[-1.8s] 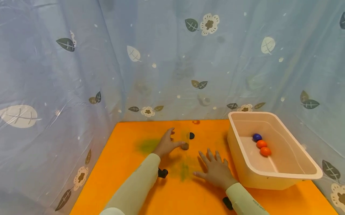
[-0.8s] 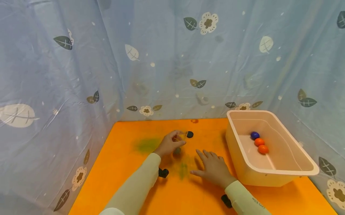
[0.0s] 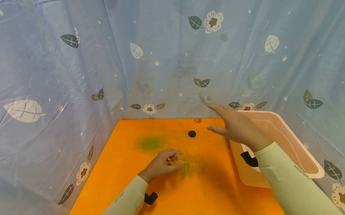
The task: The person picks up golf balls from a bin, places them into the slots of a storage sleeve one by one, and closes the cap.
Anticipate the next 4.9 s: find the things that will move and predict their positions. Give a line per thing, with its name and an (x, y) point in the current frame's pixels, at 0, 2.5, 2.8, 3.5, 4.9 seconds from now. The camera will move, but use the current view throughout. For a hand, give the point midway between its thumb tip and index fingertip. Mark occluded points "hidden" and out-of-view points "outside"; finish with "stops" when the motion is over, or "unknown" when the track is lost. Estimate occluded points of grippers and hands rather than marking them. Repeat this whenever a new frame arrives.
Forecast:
orange golf ball: hidden hidden (254, 128) (225, 113) (176, 162)

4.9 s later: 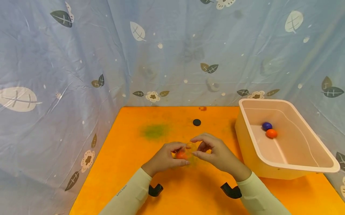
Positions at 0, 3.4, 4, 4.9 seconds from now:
clear plastic sleeve tube: (182, 153) (176, 155) stops
orange golf ball: (181, 154) (172, 156) stops
orange golf ball: (272, 134) (271, 127) (275, 108) (243, 110)
right hand: (193, 149) (273, 127) (274, 108) (245, 111)

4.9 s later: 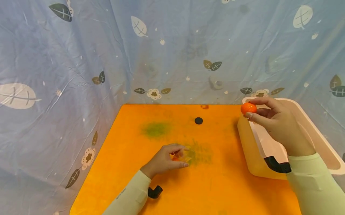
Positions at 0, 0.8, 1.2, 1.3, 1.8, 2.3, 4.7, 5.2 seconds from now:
orange golf ball: (249, 109) (200, 143) (195, 150) (194, 150) (182, 158) (182, 159) (179, 158) (178, 159)
right hand: (250, 110) (202, 144) (195, 152) (195, 152) (202, 145) (224, 117) unknown

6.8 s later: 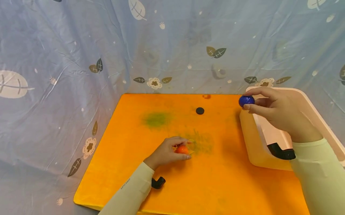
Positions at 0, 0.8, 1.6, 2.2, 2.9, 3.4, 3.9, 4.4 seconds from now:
clear plastic sleeve tube: (182, 149) (183, 148) (183, 148) (171, 151) (165, 151) (167, 151) (169, 150) (175, 147)
orange golf ball: (182, 150) (183, 149) (180, 148) (169, 152) (163, 152) (165, 153) (167, 152) (172, 148)
blue golf ball: (246, 102) (198, 140) (189, 146) (177, 148) (170, 148) (172, 148) (175, 148) (180, 145)
left hand: (193, 153) (194, 152) (193, 152) (182, 154) (175, 153) (176, 152) (179, 152) (184, 150)
right hand: (247, 102) (197, 142) (197, 138) (199, 112) (199, 110) (200, 107) (199, 106) (199, 111)

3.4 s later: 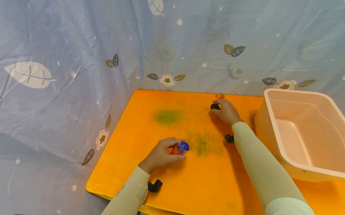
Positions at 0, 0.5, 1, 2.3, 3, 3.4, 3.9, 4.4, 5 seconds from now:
clear plastic sleeve tube: (178, 149) (180, 149) (186, 146) (201, 137) (207, 135) stops
black round cap: (215, 107) (214, 106) (214, 110) (212, 134) (213, 129) stops
orange golf ball: (176, 150) (178, 150) (183, 147) (198, 138) hidden hidden hidden (208, 138) hidden
blue golf ball: (183, 147) (186, 146) (191, 144) (205, 136) (208, 132) hidden hidden hidden hidden
left hand: (187, 151) (190, 151) (195, 150) (210, 142) (214, 140) (216, 136) (215, 136) (206, 123) (210, 126)
right hand: (213, 107) (213, 106) (213, 110) (210, 136) (211, 130) (225, 129) (226, 132) (218, 129) (215, 126)

